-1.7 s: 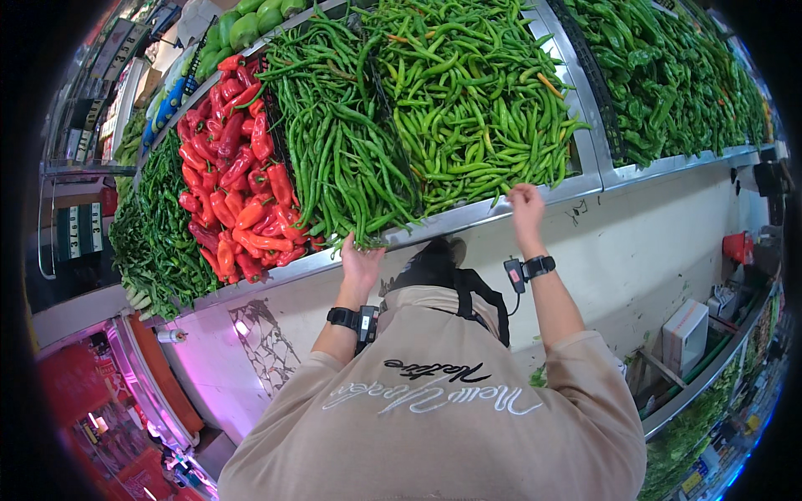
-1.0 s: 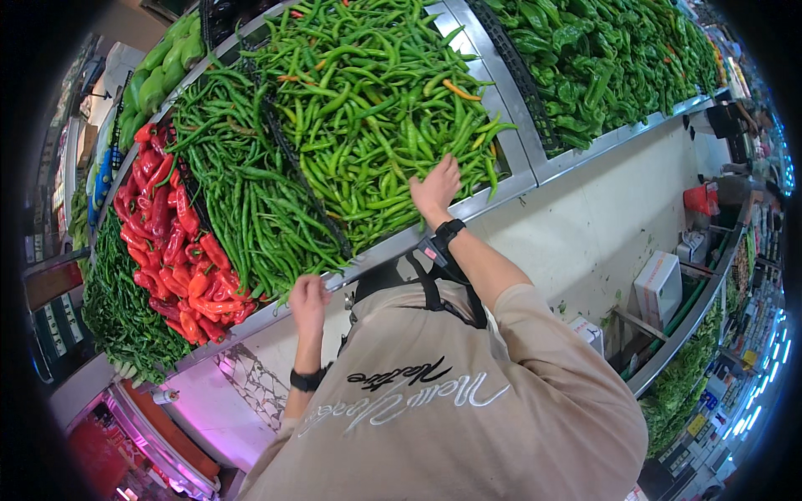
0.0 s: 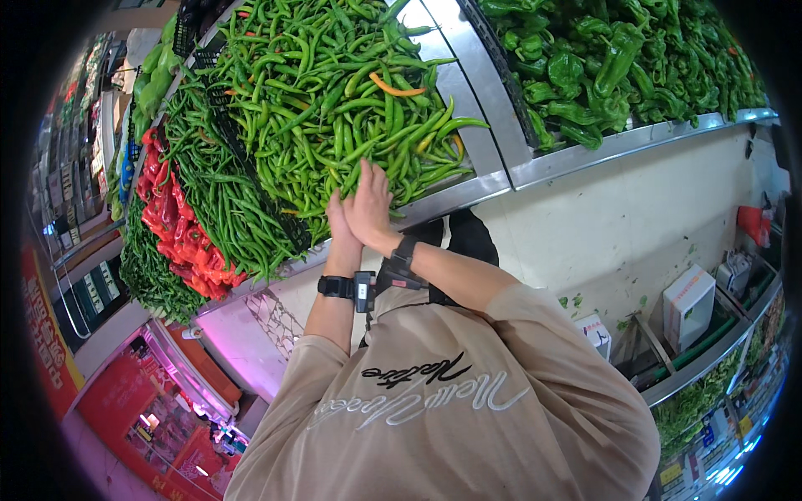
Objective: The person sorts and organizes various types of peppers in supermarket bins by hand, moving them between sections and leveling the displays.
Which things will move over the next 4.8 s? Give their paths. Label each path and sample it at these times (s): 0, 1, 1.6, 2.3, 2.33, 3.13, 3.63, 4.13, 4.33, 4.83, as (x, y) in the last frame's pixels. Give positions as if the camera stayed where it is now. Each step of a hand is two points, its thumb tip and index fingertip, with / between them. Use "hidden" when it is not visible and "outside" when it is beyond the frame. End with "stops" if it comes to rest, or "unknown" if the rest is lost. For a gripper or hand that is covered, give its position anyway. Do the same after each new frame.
thick green chili pepper: hidden hidden hidden hidden hidden hidden (265, 84) (263, 97) (266, 99) (260, 124)
left hand: (342, 190)/(359, 187) (334, 204)/(343, 203) (286, 154)/(293, 147) (283, 126)/(276, 118) (281, 121)/(274, 115) (261, 91)/(243, 79) (273, 82)/(271, 79) (268, 86)/(270, 85) (269, 86)/(269, 84) (265, 112)/(262, 105)
right hand: (351, 197)/(366, 162) (444, 146)/(455, 139) (413, 93)/(418, 88) (325, 29)/(344, 0) (321, 34)/(336, 4) (272, 107)/(262, 84) (290, 128)/(270, 114) outside (304, 16)/outside (254, 97)/(236, 86)

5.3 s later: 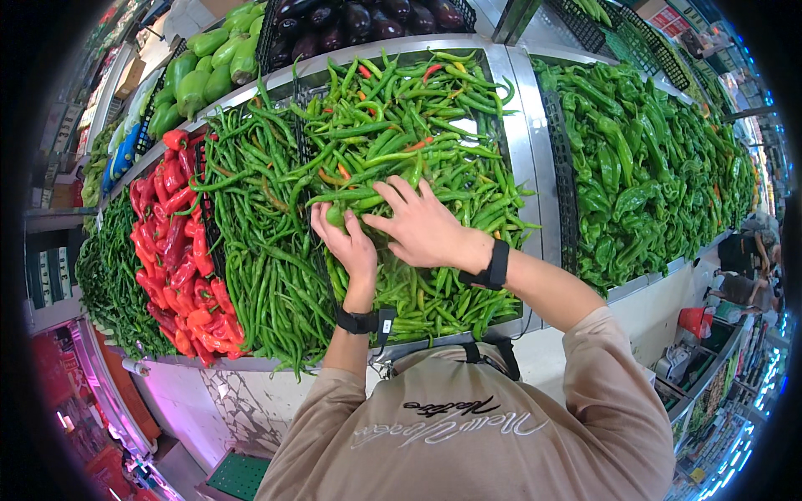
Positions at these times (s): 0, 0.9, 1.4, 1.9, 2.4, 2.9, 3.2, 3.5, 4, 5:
thick green chili pepper: (336, 218) (357, 225) (339, 244) (344, 240) (350, 240) (348, 236) hidden hidden hidden hidden
left hand: (348, 211)/(331, 198) (372, 223)/(364, 211) (346, 235)/(337, 235) (351, 232)/(340, 231) (358, 234)/(348, 234) (358, 230)/(340, 227) (377, 194)/(333, 186) (416, 173)/(375, 151) (481, 205)/(461, 170) (370, 132)/(351, 134)
right hand: (396, 243)/(371, 214) (449, 255)/(439, 235) (431, 166)/(424, 142) (438, 143)/(445, 145) (412, 121)/(419, 110) (456, 100)/(451, 97) (462, 126)/(461, 112) (415, 118)/(406, 85) (386, 142)/(358, 126) (510, 162)/(508, 132)

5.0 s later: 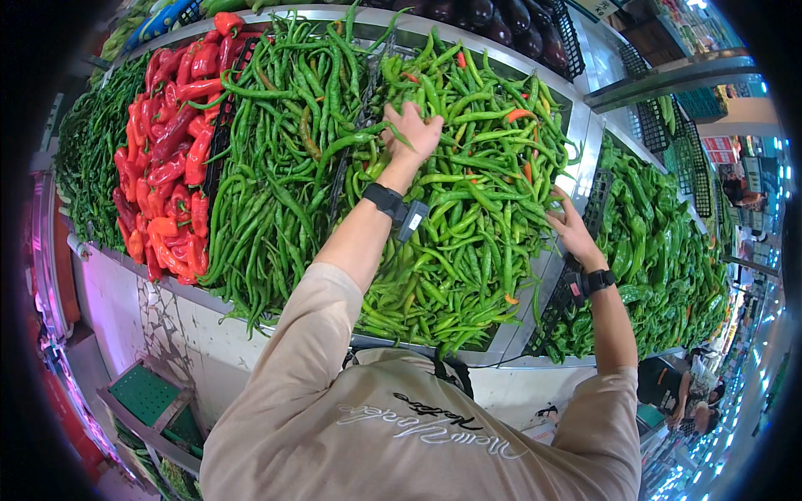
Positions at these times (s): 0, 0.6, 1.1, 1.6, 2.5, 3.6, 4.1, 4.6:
left hand: (436, 119)/(414, 109) (487, 181)/(469, 152) (480, 234)/(476, 201) (435, 170)/(415, 142) (422, 235)/(414, 218) (400, 260)/(391, 248) (387, 257)/(358, 226) (415, 236)/(387, 192)
right hand: (547, 215)/(556, 187) (466, 135)/(453, 95) (453, 143)/(445, 120) (477, 183)/(477, 157) (551, 325)/(551, 326) (536, 290)/(532, 296) (529, 222)/(545, 214) (491, 215)/(527, 195)

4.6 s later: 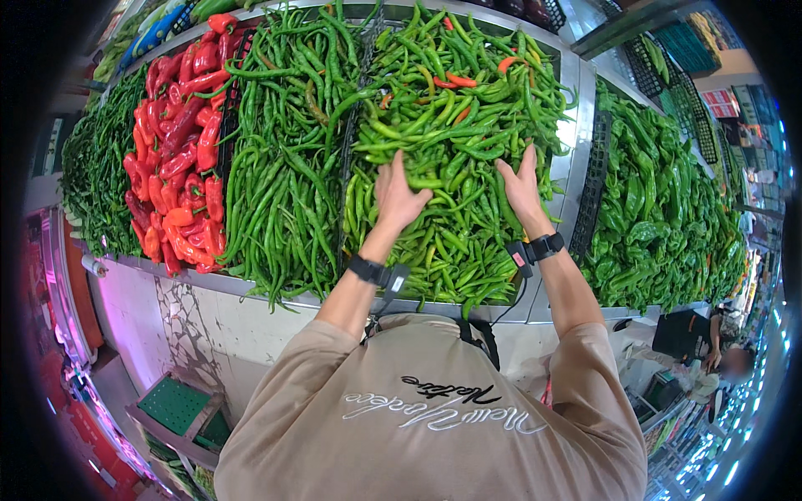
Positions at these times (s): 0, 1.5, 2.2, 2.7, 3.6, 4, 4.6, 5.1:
handful of green chili peppers: hidden (514, 133) (478, 121) (388, 132) hidden hidden hidden hidden
left hand: (426, 192)/(392, 153) (499, 126)/(490, 101) (462, 139)/(440, 109) (343, 154)/(368, 138) (360, 197)/(364, 195) (346, 214)/(345, 236) (396, 249)/(397, 245) (529, 292)/(550, 313)
right hand: (497, 160)/(529, 139) (517, 140)/(515, 132) (489, 145)/(500, 125) (387, 168)/(397, 125) (462, 287)/(465, 254) (469, 285)/(474, 292) (511, 328)/(517, 317) (525, 326)/(543, 304)

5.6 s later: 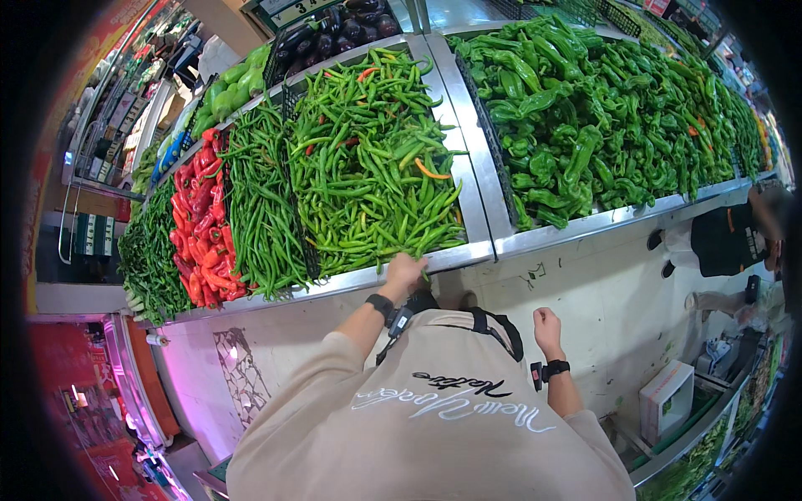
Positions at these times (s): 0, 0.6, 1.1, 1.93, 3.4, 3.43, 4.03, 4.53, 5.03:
left hand: (424, 258)/(415, 267) (420, 222)/(410, 228) (373, 134)/(380, 135) (292, 303)/(302, 310) (317, 288)/(316, 297) (317, 287)/(316, 296) (333, 329)/(334, 332) (344, 359)/(350, 362) (353, 401)/(353, 403)
right hand: (537, 310)/(537, 310) (531, 310)/(533, 310) (513, 313)/(517, 312) (432, 178)/(442, 178) (521, 306)/(526, 313) (515, 302)/(520, 308) (486, 257)/(492, 268) (523, 282)/(522, 283) (527, 306)/(526, 300)

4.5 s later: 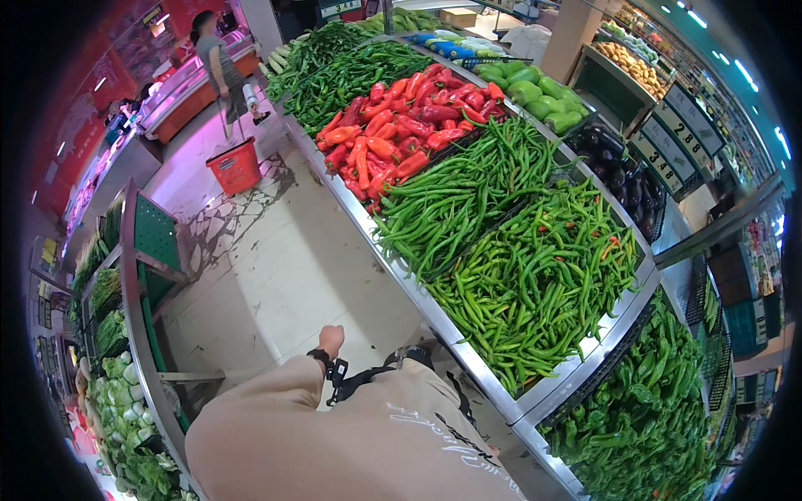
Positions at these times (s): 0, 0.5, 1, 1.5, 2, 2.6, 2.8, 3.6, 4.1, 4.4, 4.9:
large dark red pepper: hidden hidden hidden (334, 156) (334, 156) (340, 152) (341, 160) (338, 168) (370, 136) (365, 137) (364, 140)
left hand: (338, 328)/(337, 334) (296, 350)/(293, 349) (274, 281)/(274, 291) (231, 283)/(226, 285) (207, 217)/(207, 218) (253, 139)/(252, 142) (259, 128)/(258, 130) (285, 121)/(286, 126) (288, 121)/(287, 125) (273, 129)/(272, 134) (252, 145)/(247, 146)
right hand: (480, 441)/(478, 440) (461, 454)/(465, 450) (438, 396)/(441, 399) (361, 212)/(368, 220) (336, 170)/(351, 167) (347, 172)/(357, 165) (348, 178)/(357, 172) (345, 181)/(351, 186) (363, 153)/(373, 156) (359, 154)/(367, 158) (360, 154)/(361, 159)

